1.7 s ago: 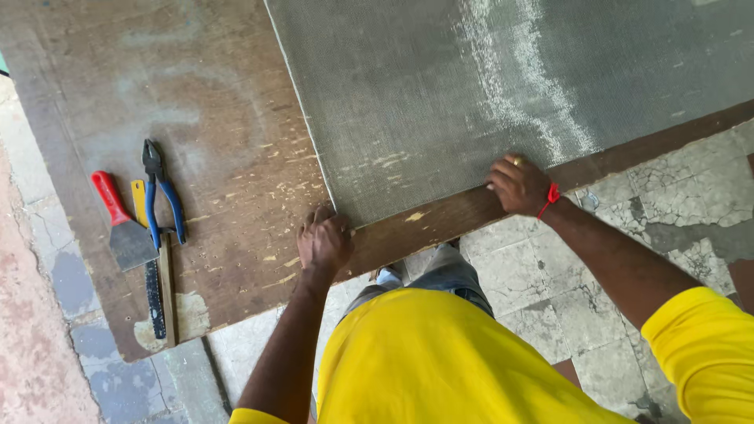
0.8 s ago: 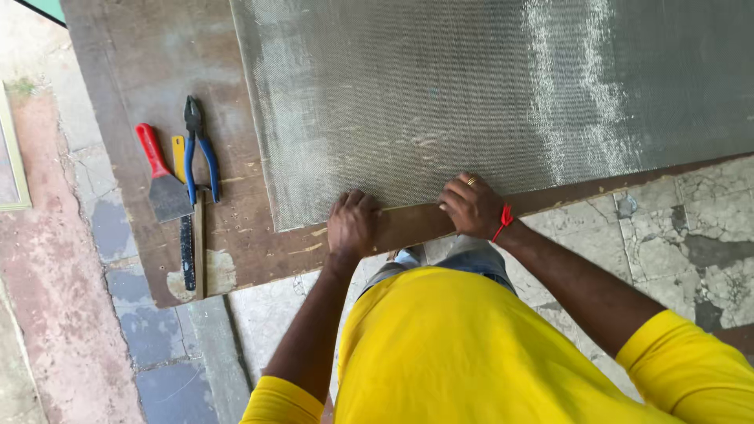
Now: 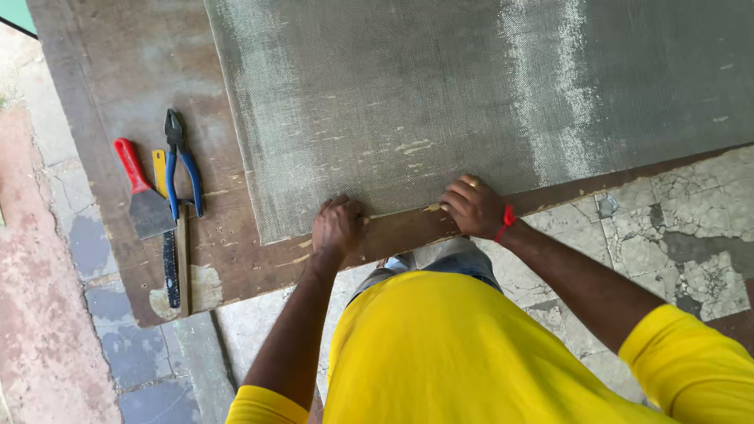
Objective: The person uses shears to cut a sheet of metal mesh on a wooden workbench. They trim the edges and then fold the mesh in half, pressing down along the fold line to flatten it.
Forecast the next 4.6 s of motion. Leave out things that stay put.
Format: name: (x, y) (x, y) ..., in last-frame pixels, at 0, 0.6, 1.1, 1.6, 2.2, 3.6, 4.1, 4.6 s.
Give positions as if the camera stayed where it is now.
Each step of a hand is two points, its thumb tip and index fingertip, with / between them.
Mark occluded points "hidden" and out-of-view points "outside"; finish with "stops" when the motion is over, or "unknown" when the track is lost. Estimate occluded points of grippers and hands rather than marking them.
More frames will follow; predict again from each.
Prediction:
left hand: (366, 218)/(362, 215) (366, 219)/(360, 215) (366, 221)/(363, 217) (366, 217)/(363, 214) (357, 224)/(358, 222) (355, 229)/(356, 227) stops
right hand: (450, 204)/(447, 199) (468, 199)/(467, 198) (485, 193)/(483, 192) (497, 189)/(497, 187) (515, 191)/(513, 184) (551, 189)/(550, 183) (559, 186)/(559, 181) (574, 185)/(573, 178)

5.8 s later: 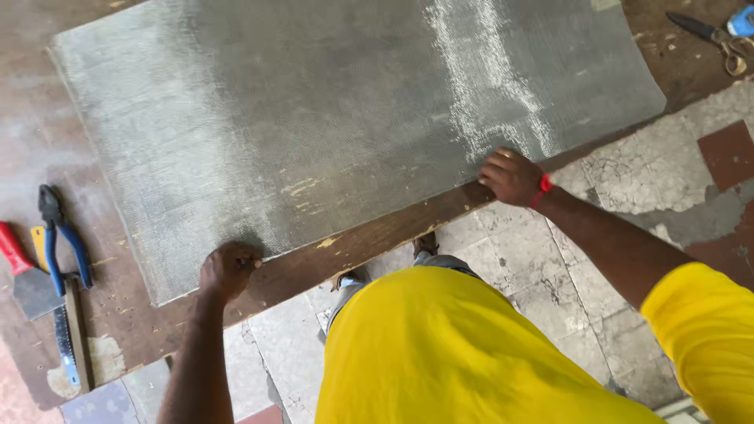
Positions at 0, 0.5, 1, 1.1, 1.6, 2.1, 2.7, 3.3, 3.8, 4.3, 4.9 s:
cut rectangular metal mesh sheet: (353, 104) (372, 112) (364, 86) (379, 83) (391, 87) (381, 90) (377, 83) (365, 82) stops
left hand: (260, 260)/(260, 256) (271, 267)/(275, 261) (453, 180)/(448, 174) (457, 182)/(452, 172) (457, 181)/(449, 176) (444, 185)/(417, 171) (439, 189)/(412, 168) (428, 188)/(405, 170) (433, 168)/(427, 160) (426, 179)/(426, 177) (423, 185)/(404, 175)
right hand: (486, 180)/(486, 175) (498, 174)/(498, 171) (468, 178)/(472, 171) (477, 179)/(481, 172) (494, 175)/(494, 166) (509, 175)/(508, 167) (520, 166)/(519, 160) (524, 164)/(525, 159) (529, 152)/(528, 148) (532, 147)/(533, 145) (549, 151)/(548, 148)

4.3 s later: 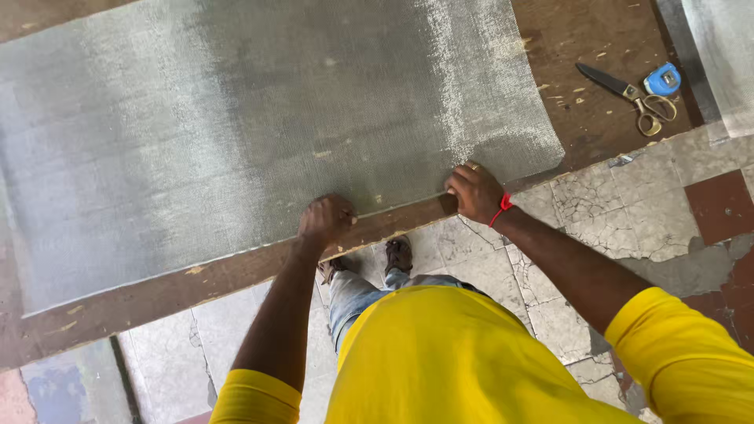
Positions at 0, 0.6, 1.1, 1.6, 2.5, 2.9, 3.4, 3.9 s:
cut rectangular metal mesh sheet: (273, 118) (280, 117) (227, 110) (243, 108) (241, 102) (243, 98) (249, 96) (252, 100)
left hand: (347, 212)/(349, 209) (350, 215)/(332, 204) (384, 211)/(380, 204) (380, 211)/(381, 209) (379, 215)/(371, 203) (379, 215)/(367, 196) (378, 211)/(367, 193) (377, 203)/(366, 190)
right hand: (450, 190)/(451, 188) (462, 197)/(461, 194) (422, 212)/(424, 205) (440, 212)/(438, 207) (467, 208)/(464, 203) (480, 205)/(477, 202) (490, 195)/(484, 193) (495, 193)/(493, 191)

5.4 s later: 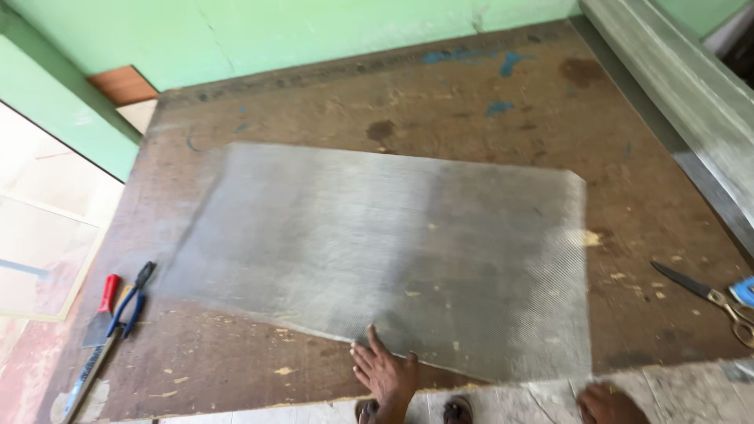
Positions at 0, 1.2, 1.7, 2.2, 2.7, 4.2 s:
cut rectangular metal mesh sheet: (395, 253) (360, 191) (388, 247) (388, 249) (396, 251) (388, 252)
left hand: (410, 355)/(367, 327) (304, 363)/(290, 325) (306, 355)/(309, 331) (300, 349)/(298, 346) (309, 340)/(309, 330) (304, 340)/(308, 334)
right hand: (573, 395)/(572, 380) (368, 337)/(369, 301) (317, 352)/(318, 330) (319, 348)/(317, 345) (326, 348)/(328, 337) (320, 346)/(325, 337)

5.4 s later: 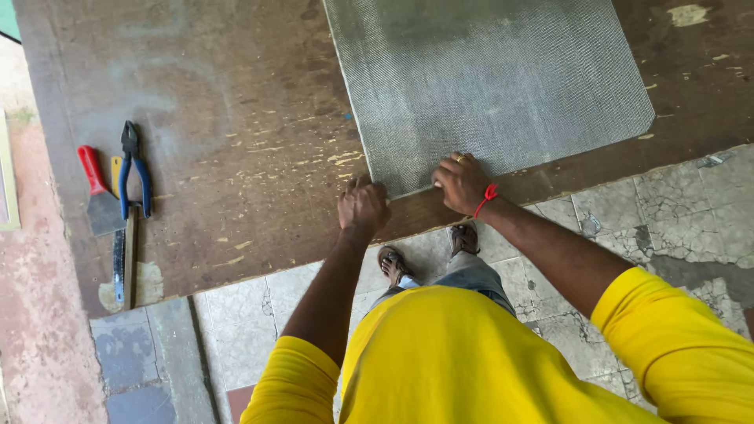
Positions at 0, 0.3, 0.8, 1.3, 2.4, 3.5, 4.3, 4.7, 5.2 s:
cut rectangular metal mesh sheet: (481, 65) (477, 71) (478, 57) (478, 36) (466, 47) (455, 47) (448, 44) (456, 42) (460, 47)
left hand: (382, 200)/(381, 198) (378, 201)/(379, 200) (375, 207)/(379, 202) (378, 206)/(380, 204) (370, 207)/(374, 205) (366, 210)/(369, 208) (364, 214)/(365, 209) stops
right hand: (440, 184)/(439, 182) (454, 184)/(450, 181) (460, 184)/(460, 180) (476, 180)/(475, 177) (512, 172)/(506, 172) (531, 167)/(527, 165) (552, 160)/(548, 160) (574, 162)/(568, 161) (582, 160)/(582, 157)

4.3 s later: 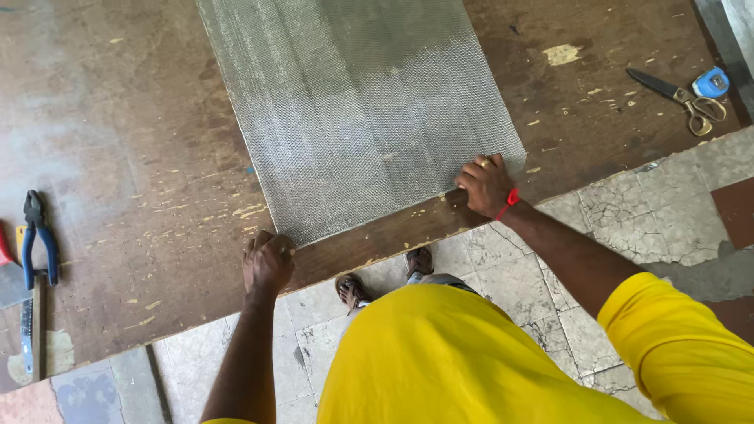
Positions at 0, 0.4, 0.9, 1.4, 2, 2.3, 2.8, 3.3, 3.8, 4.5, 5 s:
cut rectangular metal mesh sheet: (351, 82) (356, 81) (362, 85) (364, 91) (361, 89) (362, 89) (353, 79) outside (363, 6) (360, 116) (529, 80)
left hand: (290, 251)/(291, 246) (289, 251)/(291, 244) (289, 250)/(290, 243) (288, 251)/(289, 246) (287, 251)/(287, 243) (285, 252)/(286, 244) (280, 251)/(283, 246) (287, 248)/(247, 252) (352, 248)/(312, 262) (301, 300)/(270, 301) (344, 219)/(321, 195)
right hand: (465, 184)/(462, 184) (482, 185)/(477, 185) (492, 182)/(490, 180) (506, 180)/(501, 179) (517, 184)/(512, 176) (524, 181)/(524, 176) (522, 176)/(519, 171) (505, 218)/(511, 214) (419, 227)/(411, 211) (501, 50)/(515, 23) (721, 112)/outside

